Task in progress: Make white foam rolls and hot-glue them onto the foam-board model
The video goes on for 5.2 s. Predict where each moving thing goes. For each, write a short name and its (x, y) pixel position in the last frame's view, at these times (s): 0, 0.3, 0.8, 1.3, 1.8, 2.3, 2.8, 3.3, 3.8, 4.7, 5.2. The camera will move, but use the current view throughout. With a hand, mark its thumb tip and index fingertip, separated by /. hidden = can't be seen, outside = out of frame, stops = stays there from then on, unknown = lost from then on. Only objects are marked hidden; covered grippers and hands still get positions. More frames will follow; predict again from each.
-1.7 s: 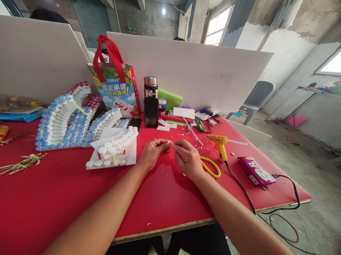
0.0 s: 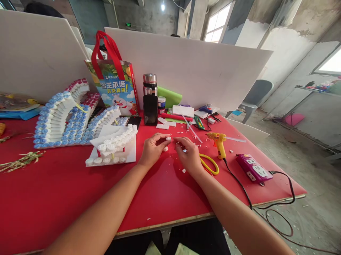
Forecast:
scissors with red and yellow handles: (201, 160) (201, 160) (201, 160) (201, 160) (201, 160) (201, 160) (201, 160) (195, 160) (201, 159) (194, 163) (194, 162)
right hand: (179, 146)/(172, 140) (175, 145)/(171, 141) (175, 144)/(173, 141) (174, 144)/(173, 142) (175, 144)/(172, 141) (173, 145)/(173, 145) (184, 148)/(185, 144) (201, 168)/(198, 158) (199, 166)/(199, 159) (193, 170)/(193, 161) (190, 170)/(194, 161)

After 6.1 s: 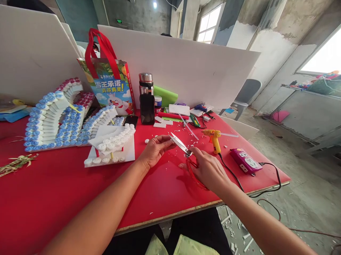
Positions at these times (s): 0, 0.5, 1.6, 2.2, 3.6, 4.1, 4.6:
small white foam roll: (172, 140) (174, 140) (173, 140) (173, 143) (165, 136) (162, 133) (163, 133)
scissors with red and yellow handles: (190, 155) (195, 156) (190, 156) (191, 158) (198, 152) stops
left hand: (173, 141)/(171, 138) (173, 142)/(172, 138) (171, 142)/(172, 139) (172, 143)/(173, 140) (166, 137)/(166, 134) (160, 131)/(164, 132) (162, 135)/(163, 131)
right hand: (186, 162)/(189, 154) (189, 158)/(193, 158) (185, 162)/(189, 155) (187, 162)/(191, 160) (181, 132)/(179, 136) (185, 132)/(184, 139) (183, 134)/(186, 143)

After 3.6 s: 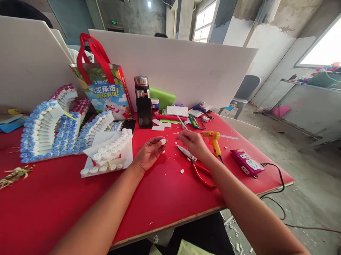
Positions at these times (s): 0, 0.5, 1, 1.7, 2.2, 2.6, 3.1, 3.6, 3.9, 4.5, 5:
small white foam roll: (163, 142) (160, 138) (161, 138) (171, 143) (170, 142) (171, 142) (170, 144) (171, 145) (170, 146) (168, 142) (162, 138)
left hand: (163, 143)/(164, 139) (158, 136)/(162, 137) (160, 140)/(160, 135) (171, 142)/(174, 141) (172, 144)/(173, 143) (172, 146)/(173, 142) (172, 147)/(171, 143) (172, 148)/(172, 144) (173, 147)/(172, 145) (169, 144)/(168, 143) (161, 137)/(163, 138)
right hand: (179, 137)/(177, 141) (183, 136)/(183, 142) (181, 138)/(184, 146) (174, 145)/(169, 140) (174, 144)/(171, 143) (177, 142)/(175, 145) (175, 147)/(173, 147) (176, 147)/(173, 147) (176, 149)/(173, 149) (182, 142)/(180, 146) (209, 172)/(196, 157)

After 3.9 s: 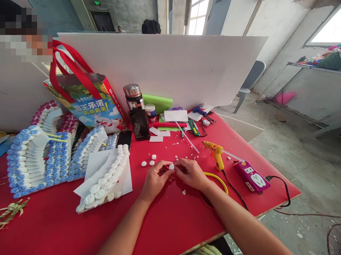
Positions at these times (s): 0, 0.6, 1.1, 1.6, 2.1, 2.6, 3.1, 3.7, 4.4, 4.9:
small white foam roll: (172, 166) (168, 164) (161, 161) (161, 160) (165, 163) (165, 164) (163, 162) (164, 164) (166, 166) (171, 169)
scissors with red and yellow handles: (204, 181) (204, 181) (197, 178) (198, 179) (186, 181) (187, 181) (196, 175) (192, 177) (198, 172) (197, 173)
left hand: (174, 170)/(173, 166) (170, 167)/(169, 164) (161, 161)/(163, 159) (161, 161)/(162, 159) (165, 167)/(165, 162) (165, 167)/(166, 164) (162, 164)/(164, 161) (164, 166)/(164, 162) (167, 169)/(168, 164) (172, 174)/(176, 167)
right hand: (178, 170)/(174, 169) (184, 164)/(182, 166) (213, 192)/(199, 174) (201, 188)/(199, 178) (185, 192)/(187, 177) (188, 189)/(188, 178) (192, 182)/(194, 171) (191, 188)/(192, 172) (198, 179)/(200, 172) (173, 169)/(173, 177)

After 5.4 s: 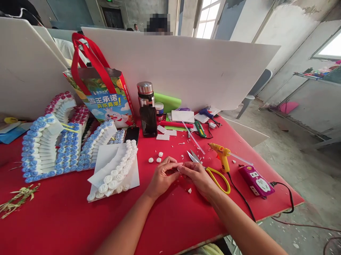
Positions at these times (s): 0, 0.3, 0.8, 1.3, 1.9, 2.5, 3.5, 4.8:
small white foam roll: (179, 167) (177, 167) (176, 162) (173, 160) (170, 165) (173, 160) stops
scissors with red and yellow handles: (206, 171) (206, 171) (205, 171) (205, 171) (206, 171) (209, 170) (195, 177) (198, 176)
left hand: (182, 171)/(186, 164) (181, 170)/(185, 164) (177, 166)/(177, 160) (174, 165)/(174, 157) (176, 167)/(179, 158) (171, 161)/(176, 156) (170, 162)/(170, 157) (170, 162)/(169, 156)
right hand: (178, 166)/(181, 174) (176, 166)/(184, 174) (210, 184)/(208, 174) (211, 182)/(206, 170) (209, 179)/(209, 174) (214, 181)/(209, 168) (193, 187)/(194, 169) (192, 188)/(196, 172)

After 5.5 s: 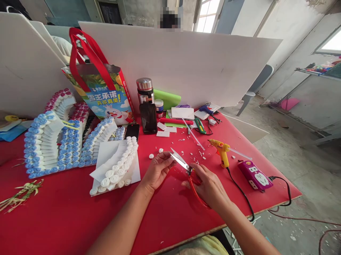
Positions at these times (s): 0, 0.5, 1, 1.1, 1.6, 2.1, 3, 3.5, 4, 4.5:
scissors with red and yellow handles: (191, 171) (192, 173) (194, 174) (193, 174) (196, 170) (193, 172) (195, 175) (197, 177) (202, 171) (194, 173)
left hand: (172, 159)/(171, 154) (173, 159)/(171, 155) (173, 159)/(173, 155) (173, 159)/(172, 154) (172, 158)/(173, 154) (175, 160)/(176, 159) (174, 159)/(173, 163) (174, 158)/(174, 164) (172, 161)/(172, 156) (174, 162)/(172, 157)
right hand: (187, 180)/(189, 168) (188, 181)/(190, 170) (190, 180)/(192, 171) (190, 180)/(192, 172) (191, 180)/(194, 165) (189, 180)/(191, 169) (192, 182)/(193, 172) (194, 183)/(195, 175) (198, 176)/(200, 169) (190, 183)/(192, 170)

